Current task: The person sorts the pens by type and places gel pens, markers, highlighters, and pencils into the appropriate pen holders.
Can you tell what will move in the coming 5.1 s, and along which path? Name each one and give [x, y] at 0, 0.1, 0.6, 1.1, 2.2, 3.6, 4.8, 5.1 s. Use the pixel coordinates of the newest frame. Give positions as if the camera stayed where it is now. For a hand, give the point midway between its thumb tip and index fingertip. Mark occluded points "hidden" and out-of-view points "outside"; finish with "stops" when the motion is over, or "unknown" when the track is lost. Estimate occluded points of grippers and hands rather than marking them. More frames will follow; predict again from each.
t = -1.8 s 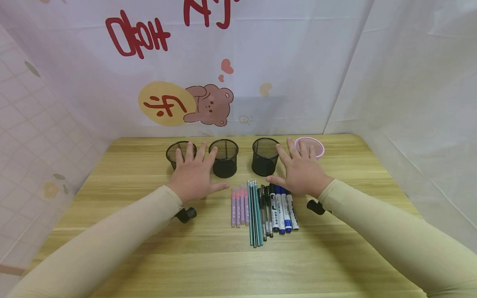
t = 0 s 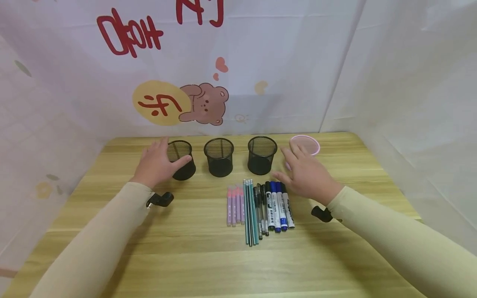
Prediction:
white marker with black cap: [287, 205] [287, 205] [287, 205] [287, 205] [293, 202] [258, 169] [211, 133] [203, 135]
right hand: [279, 162] [279, 162] [282, 175] [283, 186] [288, 184] [263, 149] [226, 123] [216, 126]

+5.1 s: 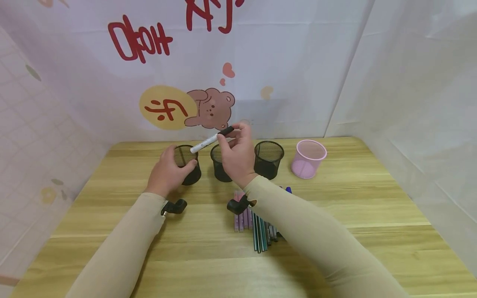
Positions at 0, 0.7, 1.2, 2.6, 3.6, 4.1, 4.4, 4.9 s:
white marker with black cap: [212, 140] [203, 146] [199, 150] [192, 158] [189, 159] stops
right hand: [224, 130] [213, 136] [209, 139] [203, 148] [209, 150] [253, 153] [276, 165] [290, 183]

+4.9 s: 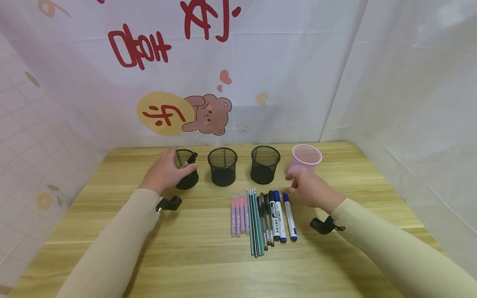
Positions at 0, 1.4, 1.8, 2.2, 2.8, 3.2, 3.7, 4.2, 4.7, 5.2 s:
white marker with blue cap: [290, 217] [290, 216] [290, 215] [292, 216] [292, 216] [292, 212] [287, 202] [273, 190] [257, 178] [241, 163]
right hand: [286, 187] [285, 200] [286, 200] [287, 200] [285, 199] [286, 196] [282, 185] [275, 174] [263, 162] [252, 149]

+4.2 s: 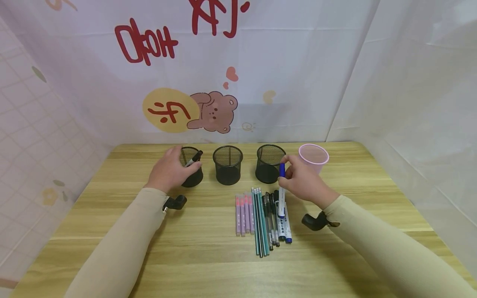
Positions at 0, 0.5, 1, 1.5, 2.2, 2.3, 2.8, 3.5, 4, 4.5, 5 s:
white marker with blue cap: [282, 190] [265, 178] [249, 162] [236, 150] [218, 146] [216, 146] [211, 149] [205, 152] [201, 154] [197, 158] [195, 159]
right hand: [282, 174] [270, 161] [258, 148] [249, 139] [231, 137] [229, 137] [222, 140] [215, 143] [211, 145] [208, 148] [206, 150]

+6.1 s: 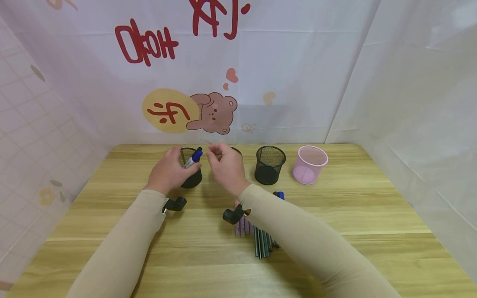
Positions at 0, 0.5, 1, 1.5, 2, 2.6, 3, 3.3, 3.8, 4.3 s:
right hand: [207, 150] [216, 150] [234, 153] [258, 160] [273, 172] [282, 188] [281, 196] [282, 199] stops

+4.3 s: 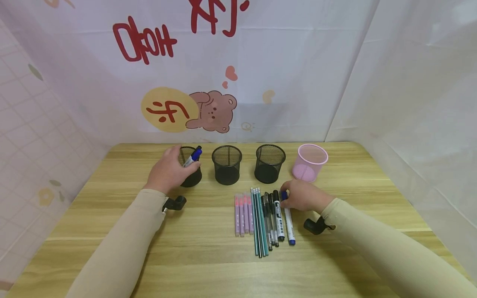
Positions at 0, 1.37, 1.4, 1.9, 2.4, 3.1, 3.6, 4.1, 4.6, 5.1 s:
white marker with blue cap: [288, 219] [289, 215] [289, 215] [287, 207] [273, 194] [252, 165] [235, 152] [216, 147] [207, 148] [203, 150]
right hand: [282, 200] [283, 198] [283, 197] [284, 189] [278, 175] [269, 151] [256, 142] [239, 138] [230, 139] [222, 140]

